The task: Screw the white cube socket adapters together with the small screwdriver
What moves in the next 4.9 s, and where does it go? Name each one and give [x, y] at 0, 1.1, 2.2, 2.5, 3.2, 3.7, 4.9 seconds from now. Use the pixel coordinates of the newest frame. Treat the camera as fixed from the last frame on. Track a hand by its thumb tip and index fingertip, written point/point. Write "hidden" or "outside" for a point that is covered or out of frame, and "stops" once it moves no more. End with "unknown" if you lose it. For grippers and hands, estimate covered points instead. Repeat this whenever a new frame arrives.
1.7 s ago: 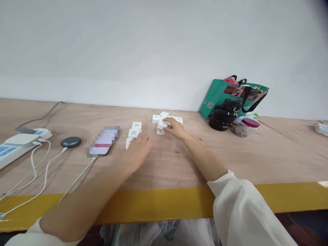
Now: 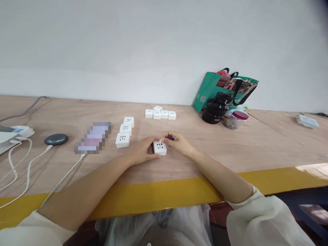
white socket adapter cover: [160, 146] [162, 149] [163, 150] stops
left hand: [160, 156]/[159, 140] [162, 157]/[162, 149] [163, 158]/[162, 150] [164, 158]/[165, 152] stops
right hand: [162, 138]/[163, 141] [183, 120]/[180, 128] [169, 138]/[160, 132] [166, 137]/[159, 131] [168, 134]/[161, 126] [171, 134]/[162, 123] [173, 134]/[167, 119]

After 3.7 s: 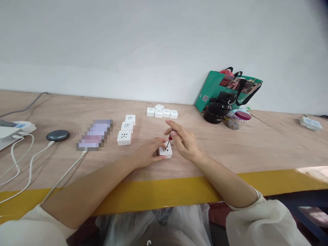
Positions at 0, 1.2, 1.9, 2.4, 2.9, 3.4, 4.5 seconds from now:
small purple-handled screwdriver: [170, 137] [172, 136] [184, 129] [188, 136] hidden hidden hidden
white cube socket adapter: [124, 137] [124, 137] [124, 137] [124, 137] [124, 137] [124, 137] [141, 137]
white socket adapter cover: [166, 150] [165, 149] [151, 156] [124, 147] [128, 149] [128, 149] [135, 150]
white cube socket adapter: [127, 126] [127, 126] [127, 126] [127, 126] [127, 126] [127, 126] [140, 126]
white cube socket adapter: [130, 119] [130, 119] [130, 119] [130, 119] [130, 119] [130, 119] [141, 119]
left hand: [164, 157]/[165, 151] [164, 157]/[165, 151] [145, 162]/[155, 153] [152, 162]/[157, 148] [167, 171]/[168, 163] [123, 138]/[114, 130] [135, 114]/[141, 120]
right hand: [173, 133]/[164, 122] [175, 132]/[169, 118] [190, 118]/[188, 116] [184, 126]/[181, 122] [165, 145]/[160, 143] [164, 145]/[160, 143] [134, 165]/[134, 144]

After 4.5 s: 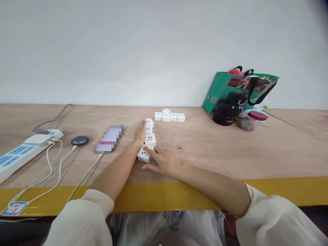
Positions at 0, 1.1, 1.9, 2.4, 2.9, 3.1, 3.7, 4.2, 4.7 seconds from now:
white socket adapter cover: [145, 153] [178, 154] stops
left hand: [144, 119]/[149, 124] [177, 162]/[181, 148] [182, 162]/[181, 150] [182, 163]/[181, 150] [182, 164]/[181, 152] [182, 163]/[179, 154] stops
right hand: [144, 167]/[144, 147] [198, 129]/[194, 129] [187, 136]/[181, 126] [182, 137]/[183, 129] [188, 136]/[187, 125] [184, 137]/[185, 128] [185, 137]/[185, 128] [186, 136]/[186, 127] [189, 137]/[188, 128]

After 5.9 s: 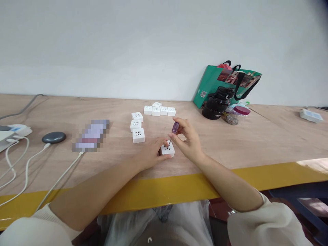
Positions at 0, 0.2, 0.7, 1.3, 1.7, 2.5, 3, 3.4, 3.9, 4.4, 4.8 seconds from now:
small purple-handled screwdriver: [173, 133] [176, 134] [177, 133] [181, 138] [189, 140] [191, 130] [192, 126] [200, 132] [208, 139] [195, 124] [196, 127]
white cube socket adapter: [138, 135] [138, 135] [138, 135] [138, 135] [138, 135] [138, 135] [138, 135] [138, 135] [140, 133] [137, 134] [159, 145]
white socket adapter cover: [168, 148] [168, 148] [167, 149] [165, 145] [162, 140] [194, 122] [185, 124] [189, 129] [194, 122] [188, 123] [185, 125]
white socket base with metal contacts: hidden hidden hidden hidden [164, 151] [162, 137] [160, 130] stops
left hand: [171, 157]/[166, 149] [170, 157]/[167, 149] [171, 158]/[168, 147] [169, 152]/[165, 143] [166, 141]/[162, 135] [161, 139]/[165, 133] [157, 132]/[162, 126] [158, 132]/[162, 126] [147, 136]/[144, 124] [139, 139]/[136, 131] [156, 151]/[159, 140]
right hand: [172, 134]/[171, 119] [178, 131]/[175, 117] [180, 130]/[178, 112] [173, 141]/[167, 134] [166, 146]/[159, 139] [198, 117]/[196, 124] [185, 125]/[186, 121] [195, 122]/[197, 128] [194, 121]/[194, 123] [189, 125]/[190, 121] [188, 125]/[187, 123]

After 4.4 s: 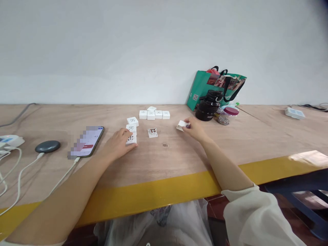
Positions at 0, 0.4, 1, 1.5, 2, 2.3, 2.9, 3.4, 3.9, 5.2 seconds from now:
small purple-handled screwdriver: [189, 126] [190, 129] [172, 140] [172, 141] [170, 143] [168, 141] [166, 139] stops
white cube socket adapter: [131, 139] [152, 148] [160, 151] [161, 152] stops
left hand: [135, 143]/[132, 136] [152, 155]/[155, 143] [162, 159]/[161, 146] [162, 161]/[162, 147] [164, 163]/[165, 149] [164, 162]/[167, 152] stops
right hand: [184, 127]/[184, 123] [182, 127]/[181, 126] [175, 124]/[174, 132] [175, 123]/[174, 132] [170, 129]/[168, 129] [168, 130]/[165, 118] [162, 134]/[166, 130] [165, 134]/[161, 130] [166, 133]/[163, 126] [169, 132]/[164, 117]

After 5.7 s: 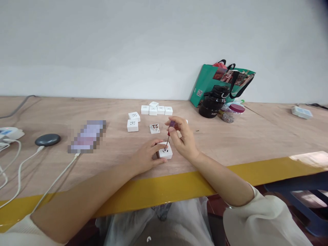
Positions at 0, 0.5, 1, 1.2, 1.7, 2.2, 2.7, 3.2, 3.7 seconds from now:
small purple-handled screwdriver: [169, 133] [172, 133] [180, 127] [178, 130] [178, 136] [173, 137] [173, 136] [171, 138] [168, 135]
right hand: [169, 130]/[168, 120] [171, 128]/[170, 114] [179, 129]/[170, 123] [175, 131]/[167, 128] [188, 123]/[184, 119] [178, 127]/[174, 123] [178, 125]/[174, 121] [174, 129]/[166, 122] [171, 130]/[166, 124]

